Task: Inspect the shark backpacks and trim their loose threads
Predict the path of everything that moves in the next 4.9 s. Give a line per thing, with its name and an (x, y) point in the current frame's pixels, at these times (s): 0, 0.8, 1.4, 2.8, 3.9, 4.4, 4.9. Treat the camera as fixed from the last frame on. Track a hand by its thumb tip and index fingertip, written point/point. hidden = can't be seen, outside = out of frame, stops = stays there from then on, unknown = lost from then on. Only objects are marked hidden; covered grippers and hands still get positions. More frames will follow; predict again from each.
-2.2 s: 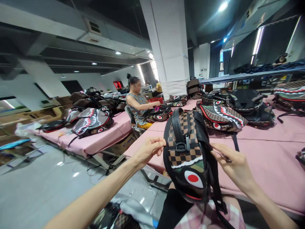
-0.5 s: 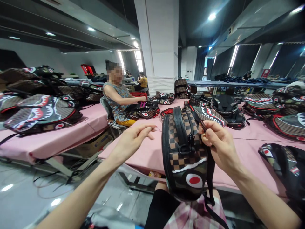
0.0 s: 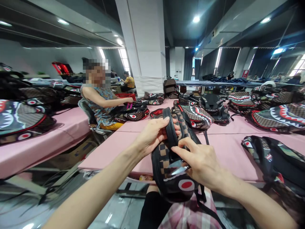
checkered shark backpack: (174, 157) (170, 162) (164, 166) (168, 158) (169, 159) (173, 160) (176, 162)
black thread snips: (183, 167) (188, 167) (175, 156) (177, 143) (177, 148) (191, 151) (189, 149)
left hand: (169, 119)/(176, 121) (166, 121)/(173, 124) (170, 123)/(176, 126) (165, 155)/(168, 149) (160, 144)/(157, 154) (168, 120)/(170, 123) (167, 122)/(170, 123)
right hand: (188, 157)/(175, 150) (192, 160)/(177, 159) (179, 163)/(176, 151) (179, 147)/(178, 144) (179, 146)/(180, 147) (186, 150)/(183, 142) (195, 140)/(190, 142)

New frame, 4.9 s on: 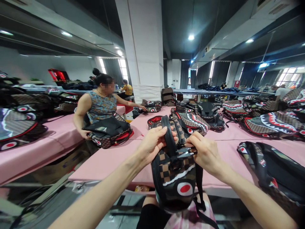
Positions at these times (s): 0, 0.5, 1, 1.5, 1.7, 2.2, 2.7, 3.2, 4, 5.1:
checkered shark backpack: (176, 164) (179, 159) (185, 154) (181, 155) (179, 156) (184, 155) (192, 155) (184, 157) (179, 158) (188, 152)
black thread snips: (188, 152) (202, 122) (208, 146) (200, 149) (205, 155) (224, 142) (223, 141) (199, 124) (183, 116) (214, 128)
left hand: (169, 127)/(171, 128) (177, 115)/(171, 125) (186, 150)/(190, 142) (192, 154)/(193, 147) (190, 156)/(191, 146) (185, 157)/(186, 143) (185, 156)/(189, 136) (187, 148)/(186, 134) (191, 164)/(182, 157) (189, 149)/(183, 144)
right hand: (193, 144)/(189, 145) (202, 121)/(201, 121) (209, 142)/(208, 145) (212, 149)/(207, 149) (212, 152)/(209, 153) (217, 141)/(211, 143) (214, 138)/(209, 138) (193, 128)/(187, 124) (178, 120)/(184, 126) (202, 129)/(201, 132)

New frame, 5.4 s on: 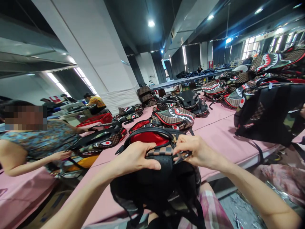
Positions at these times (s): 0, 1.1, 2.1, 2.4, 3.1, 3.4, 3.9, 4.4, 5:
checkered shark backpack: (156, 175) (160, 168) (153, 171) (154, 172) (148, 182) (144, 190) (153, 193) (170, 212) (176, 203)
black thread snips: (183, 156) (184, 142) (182, 141) (183, 144) (127, 179) (151, 167) (191, 171) (180, 132) (189, 173)
left hand: (161, 166)/(155, 159) (159, 118)/(156, 129) (130, 175)/(122, 163) (127, 168)/(127, 161) (106, 175)/(117, 172) (89, 185)/(119, 172) (121, 186)/(145, 177) unknown
right hand: (178, 156)/(173, 157) (174, 144)/(181, 151) (172, 143)/(182, 149) (177, 143)/(179, 141) (128, 178)/(132, 174) (150, 173)/(153, 164) (178, 171)/(187, 176) (176, 137)/(176, 140) (183, 174)/(190, 179)

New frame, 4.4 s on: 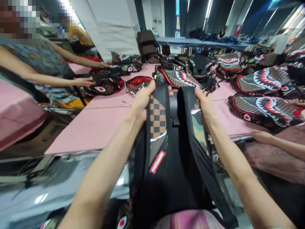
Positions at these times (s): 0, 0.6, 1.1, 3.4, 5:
checkered shark backpack: (175, 153) (172, 151) (171, 152) (175, 138) (190, 152)
black thread snips: (202, 89) (187, 133) (187, 134) hidden (215, 124)
right hand: (196, 93)/(193, 98) (182, 133)/(186, 138) (182, 134)/(186, 139) unknown

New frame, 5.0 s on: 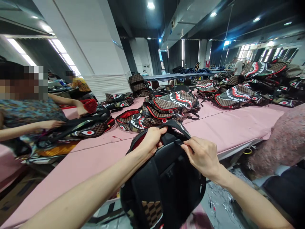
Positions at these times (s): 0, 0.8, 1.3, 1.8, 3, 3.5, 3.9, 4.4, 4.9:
checkered shark backpack: (164, 178) (163, 180) (163, 181) (161, 176) (160, 162) (157, 162) (159, 164) (157, 165) (155, 169)
black thread snips: (185, 144) (182, 143) (187, 142) (205, 146) (198, 152) (194, 148) (188, 146) (187, 141) (186, 144)
right hand: (184, 144)/(184, 146) (182, 143)/(184, 144) (185, 142)/(186, 143) (194, 145)/(199, 132) (194, 155)/(192, 161) (191, 150)/(186, 157) (184, 148)/(182, 152) (181, 145)/(180, 147) (180, 149)/(180, 151)

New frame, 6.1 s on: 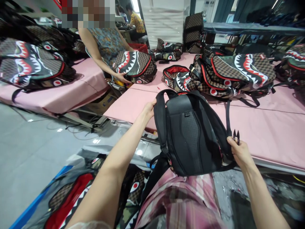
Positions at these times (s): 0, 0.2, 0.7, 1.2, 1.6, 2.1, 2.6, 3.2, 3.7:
checkered shark backpack: (192, 134) (191, 133) (188, 134) (185, 132) (185, 132) (186, 133) (182, 132) (188, 133) (187, 132)
black thread snips: (236, 138) (231, 142) (182, 143) (174, 144) (177, 137) (173, 136) (191, 139) (176, 141) (169, 136)
left hand: (157, 99)/(162, 101) (158, 105)/(160, 103) (158, 138)/(163, 133) (163, 138)/(166, 134) (169, 136)/(170, 135) (169, 135)/(170, 136) (160, 148)/(163, 145) (162, 137)/(164, 134) (163, 135)/(166, 136)
right hand: (227, 138)/(229, 143) (224, 140)/(223, 139) (183, 144)/(184, 138) (175, 143)/(175, 144) (178, 138)/(179, 137) (175, 136)/(175, 138) (194, 138)/(194, 136) (179, 141)/(178, 139) (170, 136)/(171, 138)

